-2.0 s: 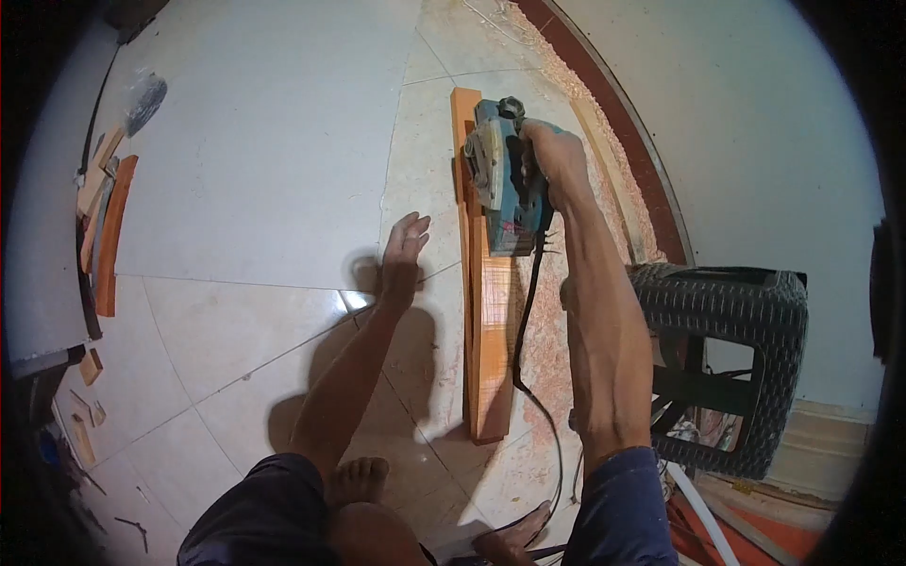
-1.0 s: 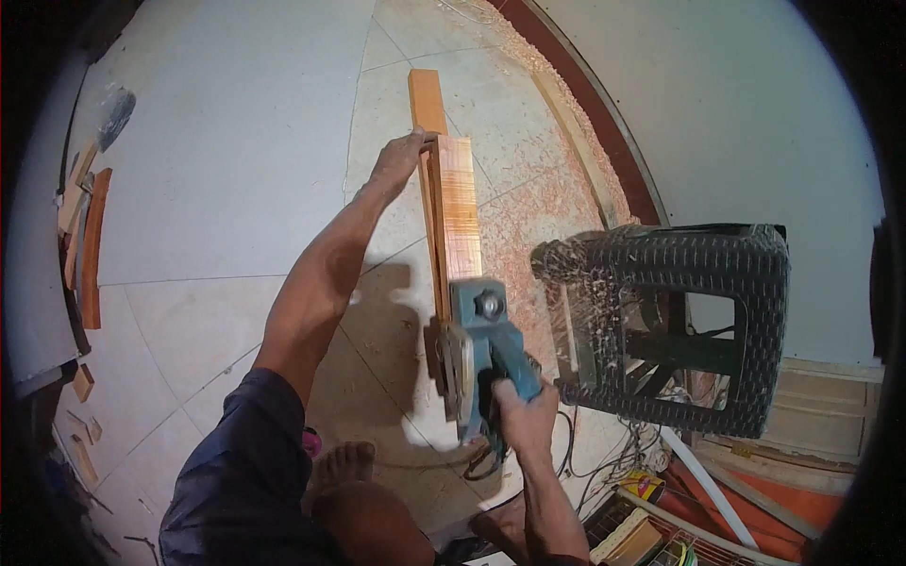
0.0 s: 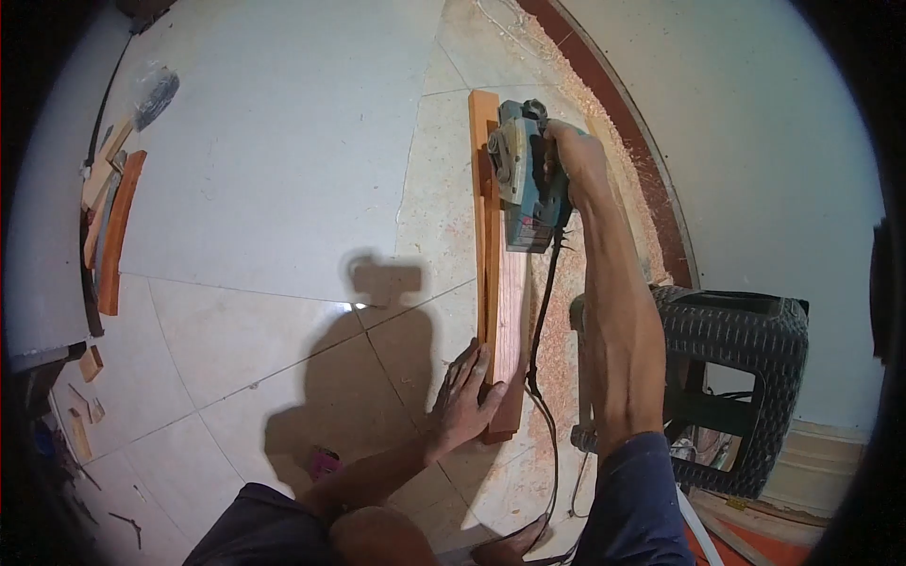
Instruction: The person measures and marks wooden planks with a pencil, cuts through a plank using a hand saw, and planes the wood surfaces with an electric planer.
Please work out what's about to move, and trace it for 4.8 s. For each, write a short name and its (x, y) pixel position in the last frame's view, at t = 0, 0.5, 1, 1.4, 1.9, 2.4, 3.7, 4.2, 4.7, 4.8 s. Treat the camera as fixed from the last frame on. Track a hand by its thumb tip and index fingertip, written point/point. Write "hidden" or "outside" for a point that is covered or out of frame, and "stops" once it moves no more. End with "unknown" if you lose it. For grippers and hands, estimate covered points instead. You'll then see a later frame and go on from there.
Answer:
teal electric planer: (528, 177) (516, 463) (531, 402) (535, 275) (530, 207) (594, 243) (550, 456) (550, 321) (538, 143) (538, 144)
short wooden plank: (511, 290) (512, 294) (517, 289) (512, 370) (514, 298) (520, 278) (524, 281) (523, 221) (524, 266) (524, 265)
left hand: (498, 385)/(482, 344) (458, 216)/(444, 193) (485, 150)/(494, 160) (467, 185)/(466, 175) (500, 368)/(485, 328) (504, 328)/(482, 296) (538, 164)/(519, 140) (491, 139)/(505, 147) (476, 139)/(484, 145) (474, 139)/(483, 144)
right hand: (551, 137)/(549, 151) (527, 495)/(532, 487) (545, 421)/(541, 421) (562, 258)/(556, 274) (556, 172)/(553, 191) (628, 235)/(619, 247) (557, 490)/(556, 485) (583, 324)/(577, 339) (558, 98)/(557, 112) (558, 99)/(558, 112)

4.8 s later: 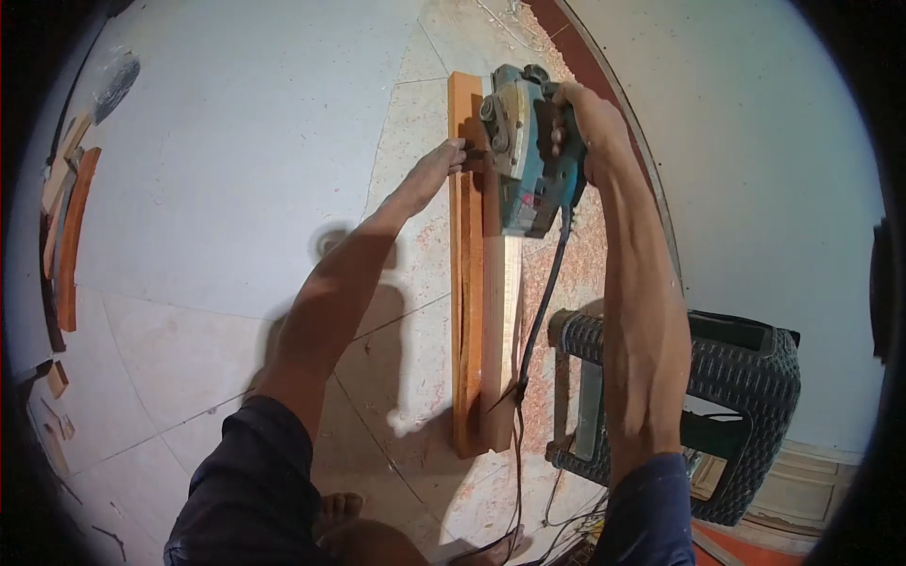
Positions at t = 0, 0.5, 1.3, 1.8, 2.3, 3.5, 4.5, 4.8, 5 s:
teal electric planer: (529, 150) (529, 435) (524, 225) (529, 217) (521, 497) (518, 535) (534, 384) (533, 216) (536, 174)
short wooden plank: (503, 286) (504, 290) (499, 335) (500, 326) (501, 294) (509, 334) (502, 258) (504, 319) (506, 302)
left hand: (452, 137)/(462, 142) (471, 151)/(485, 149) (466, 156)/(473, 154) (466, 159)/(471, 157) (473, 148)/(482, 150) (522, 251)/(483, 208) (470, 147)/(484, 160) (465, 148)/(479, 156) (464, 151)/(470, 165)
right hand: (558, 98)/(557, 115) (550, 474)/(552, 469) (569, 189)/(563, 207) (571, 181)/(565, 201) (528, 535)/(528, 531) outside/(519, 556) (565, 393)/(555, 396) (572, 173)/(569, 190) (567, 125)/(565, 139)

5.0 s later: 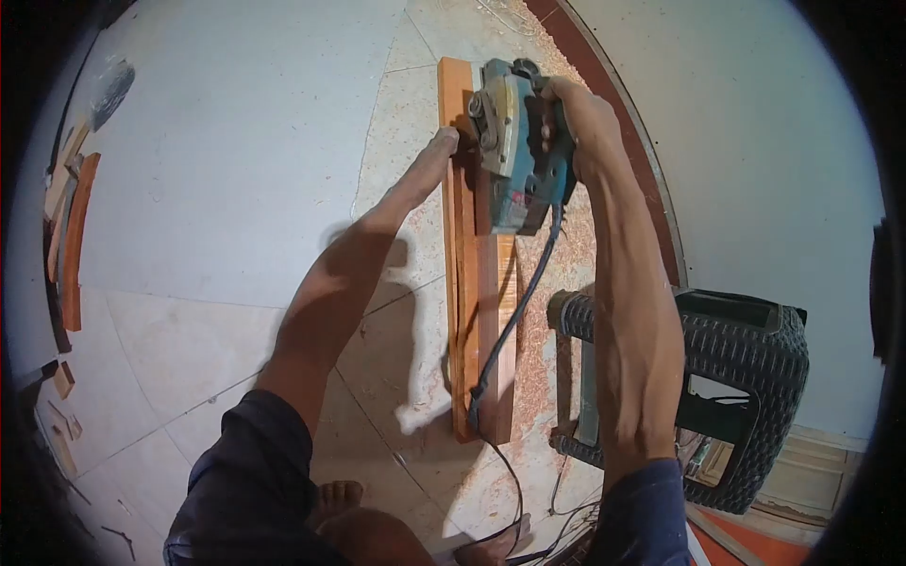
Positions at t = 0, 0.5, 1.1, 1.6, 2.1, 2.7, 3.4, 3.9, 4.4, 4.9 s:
teal electric planer: (520, 147) (527, 344) (525, 393) (526, 156) (529, 380) (531, 332) (530, 227) (520, 455) (523, 157) (607, 407)
short wooden plank: (498, 280) (497, 229) (494, 271) (498, 278) (498, 265) (492, 261) (498, 331) (497, 274) (503, 283) (493, 275)
left hand: (452, 132)/(459, 146) (465, 141)/(483, 144) (470, 143)/(482, 144) (466, 143)/(477, 150) (467, 142)/(481, 144) (470, 144)/(481, 145) (469, 145)/(479, 147) (470, 145)/(482, 145) (467, 148)/(469, 153) (472, 150)/(472, 140)
right hand: (548, 96)/(547, 111) (569, 356)/(562, 368) (552, 421)/(553, 420) (558, 110)/(555, 125) (562, 403)/(559, 409) (568, 338)/(562, 347) (572, 202)/(564, 222) (534, 493)/(538, 490) (557, 111)/(551, 128) (654, 442)/(641, 432)

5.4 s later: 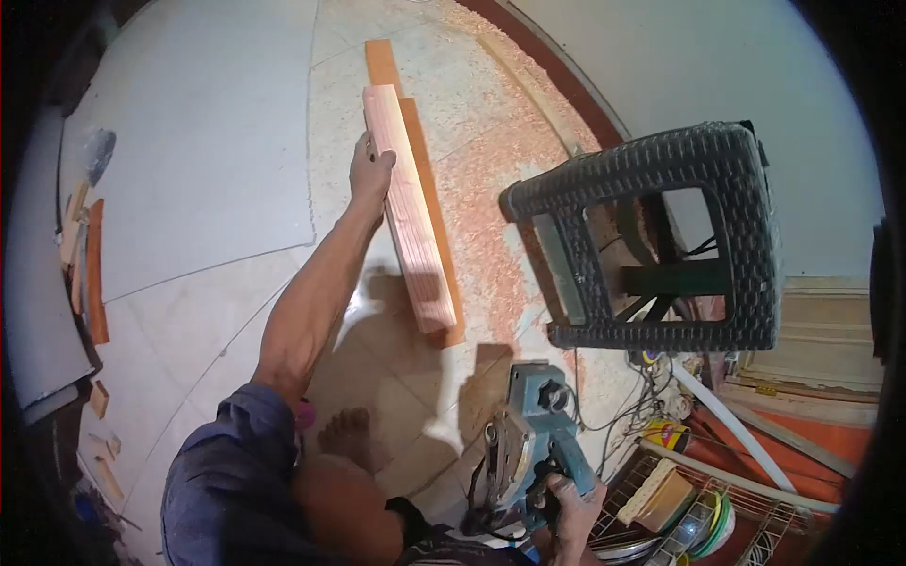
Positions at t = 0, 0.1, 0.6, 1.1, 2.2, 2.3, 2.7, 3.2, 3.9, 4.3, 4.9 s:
teal electric planer: (529, 444) (523, 447) (499, 439) (461, 349) (407, 146) (423, 206) (469, 353) (450, 333) (405, 148) (397, 121) (444, 307)
short wooden plank: (408, 205) (398, 211) (314, 254) (303, 220) stops
short wooden plank: (435, 219) (435, 219) (435, 219) (422, 207) (416, 219) (416, 219) (420, 191) (412, 212) (414, 232) (408, 206) (409, 192)
left hand: (400, 153)/(380, 133) (386, 157)/(374, 141) (331, 152)/(322, 134) (398, 119)/(386, 99) (308, 116)/(312, 103) (329, 113)/(329, 101) (423, 113)/(395, 83) (404, 118)/(394, 111) (334, 143)/(326, 127) (412, 271)/(396, 246) (342, 138)/(342, 128)
right hand: (553, 477)/(551, 467) (547, 478)/(545, 467) (512, 455)/(514, 445) (469, 383)/(476, 373) (416, 116)/(426, 135) (439, 192)/(447, 202) (475, 388)/(483, 379) (456, 362)/(463, 359) (414, 115)/(426, 133) (402, 77)/(414, 98) (457, 327)/(463, 321)

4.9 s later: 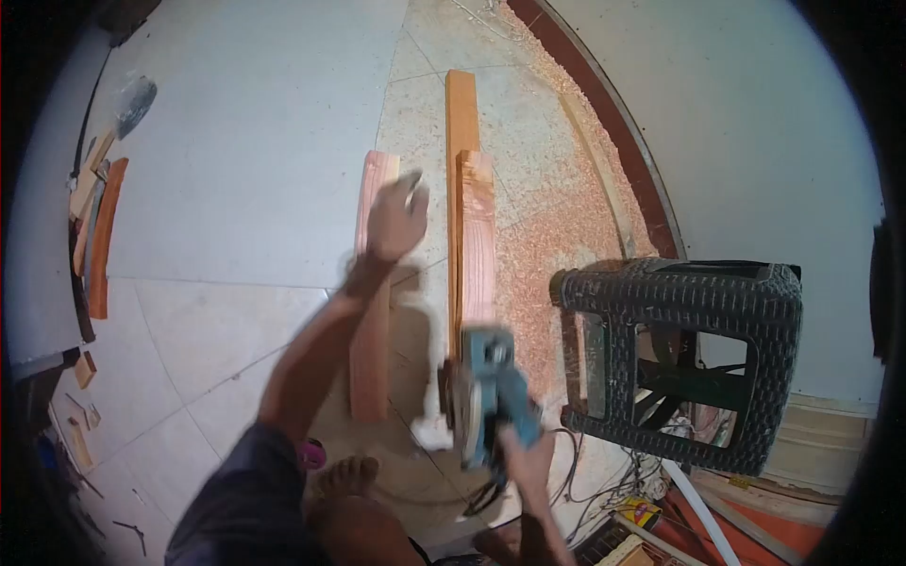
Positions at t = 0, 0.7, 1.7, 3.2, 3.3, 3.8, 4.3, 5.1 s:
teal electric planer: (491, 396) (494, 311) (490, 190) (489, 346) (489, 332) (487, 283) (489, 245) (494, 115)
short wooden plank: (478, 269) (480, 219) (476, 279) (477, 252) (477, 252) (477, 252) (470, 160) (472, 191)
long orange wooden plank: (454, 226) (454, 226) (454, 226) (454, 226) (454, 226) (454, 226) (453, 188) (457, 174)
left hand: (420, 189)/(420, 175) (451, 140)/(452, 154) (462, 393)/(448, 385) (393, 371)/(392, 358) (407, 378)/(407, 364) (437, 350)/(437, 345) (455, 339)/(444, 336) (456, 341)/(447, 333)
right hand: (503, 421)/(505, 411) (514, 306)/(515, 317) (512, 155)/(513, 174) (508, 353)/(507, 359) (509, 333)/(507, 343) (510, 266)/(509, 284) (511, 215)/(512, 236) (513, 78)/(515, 92)

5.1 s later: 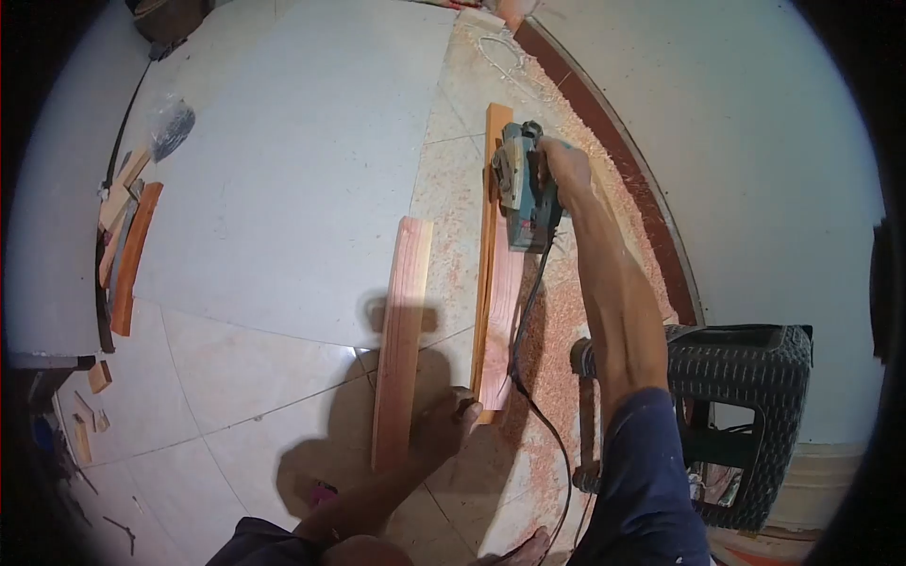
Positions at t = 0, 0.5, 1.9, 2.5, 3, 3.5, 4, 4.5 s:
teal electric planer: (525, 187) (567, 467) (474, 534) (459, 522) (472, 441) (461, 506) (474, 451) (475, 402)
short wooden plank: (505, 276) (513, 293) (472, 394) (464, 359) (464, 342) (464, 360) (463, 351) (470, 298)
long orange wooden plank: (488, 248) (454, 332) stops
left hand: (478, 407)/(470, 398) (524, 328)/(501, 281) (487, 333)/(476, 294) (489, 275)/(471, 222) (476, 246)/(471, 219) (472, 239)/(471, 216) (467, 234)/(469, 220) (468, 222)/(470, 224)
right hand: (545, 150)/(546, 164) (585, 493)/(581, 488) (475, 560)/(478, 553) (452, 555)/(461, 546) (475, 454)/(485, 451) (456, 537)/(466, 525) (477, 471)/(484, 468) (486, 400)/(491, 405)

